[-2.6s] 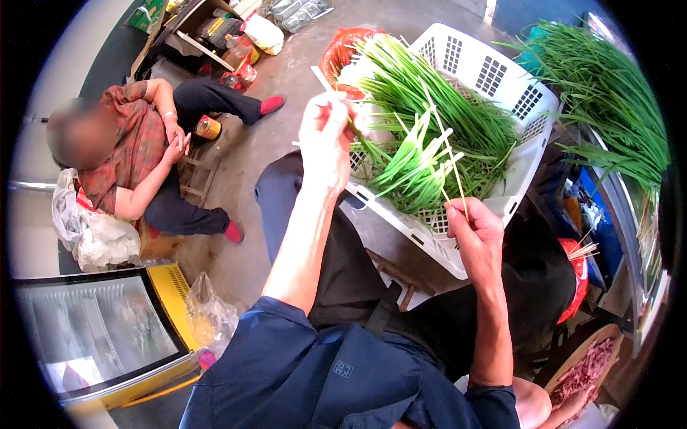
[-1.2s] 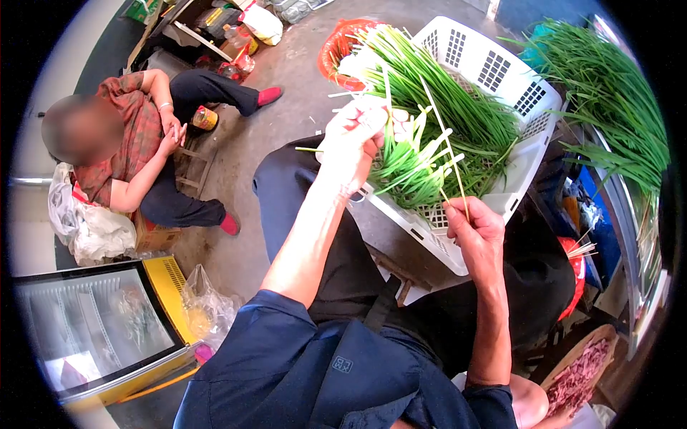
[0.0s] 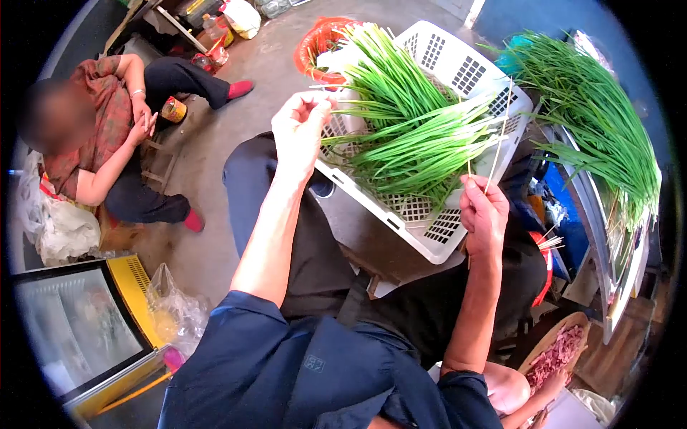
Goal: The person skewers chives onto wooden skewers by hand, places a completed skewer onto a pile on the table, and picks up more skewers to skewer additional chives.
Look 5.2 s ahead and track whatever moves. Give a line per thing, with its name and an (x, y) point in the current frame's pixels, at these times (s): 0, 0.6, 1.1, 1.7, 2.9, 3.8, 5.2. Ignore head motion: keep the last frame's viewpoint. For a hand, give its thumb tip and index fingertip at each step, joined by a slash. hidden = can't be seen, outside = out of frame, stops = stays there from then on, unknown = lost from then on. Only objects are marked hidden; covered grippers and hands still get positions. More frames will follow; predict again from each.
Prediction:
wooden skewer loaded with chives: (435, 142) (425, 146) (420, 144) (414, 148) (387, 154) (389, 154) (390, 161)
wooden skewer: (500, 137) (485, 147) (476, 145) (463, 137) (425, 131) stops
left hand: (326, 102)/(328, 99) (304, 139)/(295, 134) (338, 107)/(333, 102) (351, 97)/(357, 88) (371, 104)/(370, 97) (368, 105)/(369, 94) (368, 107)/(376, 107)
right hand: (471, 180)/(465, 178) (461, 185)/(457, 183) (455, 187)/(450, 186) (448, 190)/(444, 191) (419, 196)/(415, 196) (419, 197)/(415, 198) (421, 201)/(417, 201)

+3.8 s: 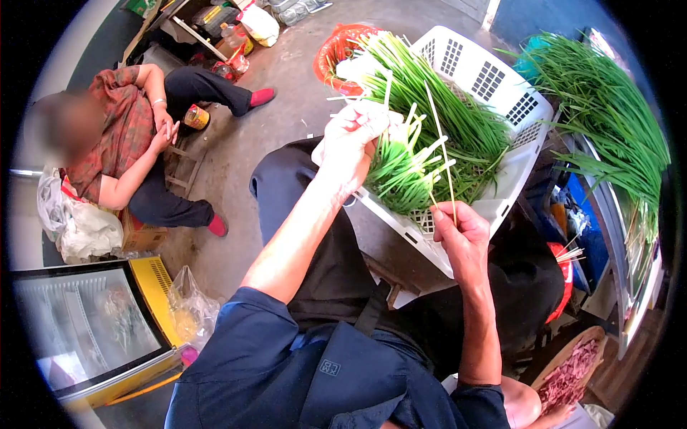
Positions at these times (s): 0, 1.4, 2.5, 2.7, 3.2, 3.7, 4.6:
wooden skewer loaded with chives: (408, 166) (410, 173) (441, 135) (457, 113) (582, 83) (638, 141) hidden
wooden skewer: (442, 146) (443, 147) (557, 173) (580, 168) hidden hidden (448, 116)
left hand: (383, 119)/(384, 108) (383, 122)/(391, 120) (435, 223)/(457, 187) (423, 180)/(430, 168) (384, 145)/(385, 138) (407, 177)/(405, 170) (379, 139)/(376, 134)
right hand: (436, 212)/(432, 213) (438, 216)/(434, 216) (500, 249)/(495, 241) (535, 238)/(526, 237) unknown

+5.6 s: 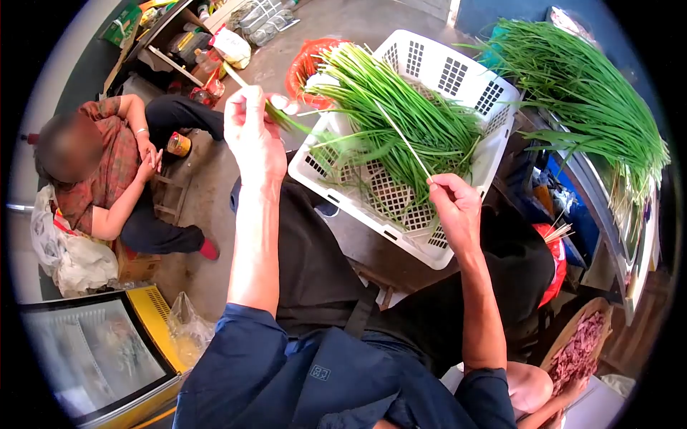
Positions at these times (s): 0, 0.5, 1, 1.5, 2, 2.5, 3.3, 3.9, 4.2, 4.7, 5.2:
wooden skewer: (405, 142) (389, 158) (385, 161) (388, 162) (392, 168) (393, 159) (398, 151) (391, 150) (390, 164) stops
chive stalk: (284, 118) (346, 147) (345, 148) (349, 149) (351, 154) (383, 180) (395, 184) (396, 184) (389, 188) stops
chive stalk: hidden hidden hidden hidden hidden hidden (363, 132) (334, 144) (350, 139) stops
left hand: (260, 93)/(263, 93) (347, 121)/(349, 117) (341, 121)/(345, 113) (350, 123)/(350, 116) (350, 127)/(357, 128) (396, 159)/(399, 160) (334, 129)/(336, 127) (332, 115)/(334, 107) (354, 123)/(356, 116) (351, 121)/(349, 113) (358, 124)/(357, 117)
right hand: (433, 186)/(429, 181) (417, 194)/(414, 185) (412, 195)/(409, 188) (414, 197)/(411, 191) (418, 202)/(416, 195) (420, 205)/(416, 198) (423, 194)/(422, 193) (420, 198)/(419, 194) (415, 202)/(413, 197) stops

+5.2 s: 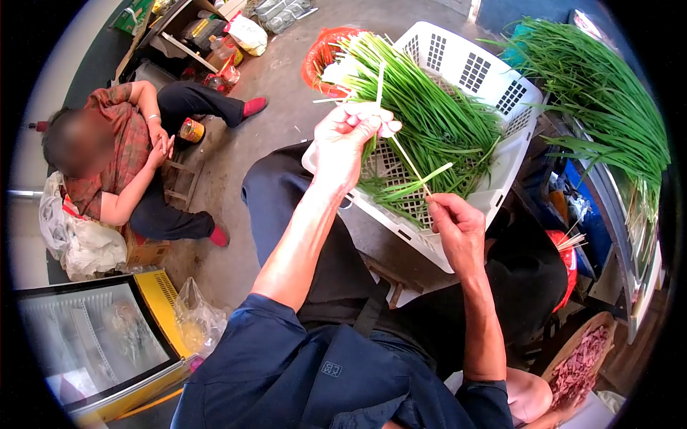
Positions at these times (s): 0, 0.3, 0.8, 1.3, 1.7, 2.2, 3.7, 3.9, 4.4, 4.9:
wooden skewer: (410, 163) (411, 166) (418, 156) (422, 143) (422, 145) (422, 148) (422, 156) (424, 157) (429, 153) (438, 146)
chive stalk: (408, 189) (408, 190) (415, 189) (418, 179) (418, 179) (419, 180) (416, 185) (417, 186) hidden hidden
chive stalk: (372, 137) (372, 139) (415, 173) (418, 169) (418, 170) (420, 170) (416, 174) (417, 175) hidden hidden
chive stalk: hidden hidden hidden hidden (374, 99) (328, 78) (380, 142) (382, 145) (395, 172) (415, 183)
left hand: (376, 118)/(376, 110) (368, 117)/(376, 115) (427, 171)/(431, 168) (365, 86)/(364, 92) (359, 88)/(354, 93) (284, 61)/(284, 64) (393, 109)/(399, 98) (392, 107)/(400, 103) (427, 148)/(433, 151) (371, 138)/(365, 137)
right hand: (432, 205)/(429, 201) (433, 205)/(430, 202) (439, 203)/(436, 203) (446, 193)/(444, 194) (445, 195)/(441, 196) (445, 197)/(443, 196) (440, 200)/(438, 198) (442, 199)/(439, 198) (448, 201)/(444, 201) (455, 195)/(452, 195)

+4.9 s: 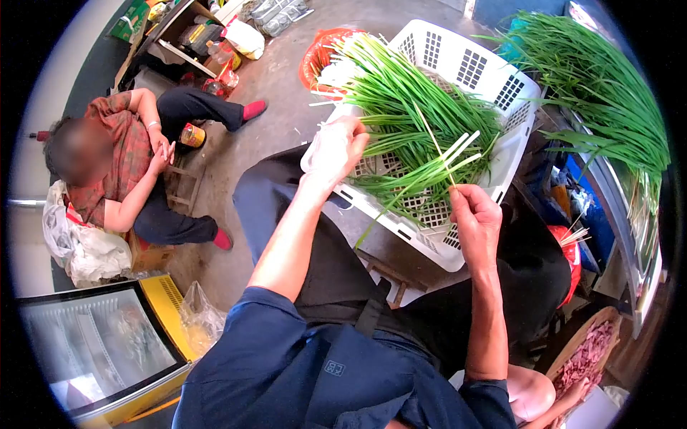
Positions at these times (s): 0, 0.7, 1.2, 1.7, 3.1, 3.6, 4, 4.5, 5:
wooden skewer: (435, 145) (424, 149) (426, 150) (420, 149) (417, 165) (422, 156) (433, 149) stops
chive stalk: hidden hidden hidden (360, 134) (381, 142) (407, 172) hidden hidden hidden
chive stalk: hidden hidden hidden hidden hidden hidden hidden (393, 154) (397, 120)
left hand: (368, 139)/(362, 138) (368, 150)/(373, 143) (379, 143)/(387, 108) (345, 91)/(349, 79) (377, 116)/(385, 118) (420, 156)/(427, 155) (349, 164)/(349, 159) (362, 167)/(374, 158) (377, 122)/(386, 110)
right hand: (454, 193)/(450, 193) (448, 197)/(446, 197) (448, 198)/(447, 198) (446, 199)/(444, 198) (440, 205)/(437, 203) (446, 201)/(442, 200) (454, 196)/(453, 196) stops

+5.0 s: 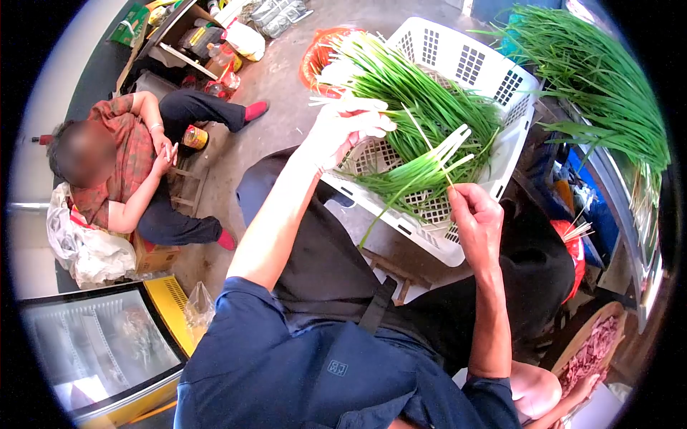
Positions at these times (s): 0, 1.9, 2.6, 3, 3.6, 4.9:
wooden skewer: (428, 145) (423, 154) (422, 156) (424, 159) (424, 169) (420, 147)
chive stalk: (395, 116) (380, 134) (377, 136) (375, 141) (395, 172) hidden
left hand: (375, 118)/(384, 106) (384, 108)/(390, 102) (381, 109)/(386, 107) (385, 118)/(390, 115) (415, 163)/(421, 158) (349, 98)/(355, 96)
right hand: (453, 193)/(452, 192) (443, 194)/(441, 194) (442, 195)/(440, 195) (445, 197)/(441, 197) (442, 201)/(438, 201) (446, 194)/(445, 193)

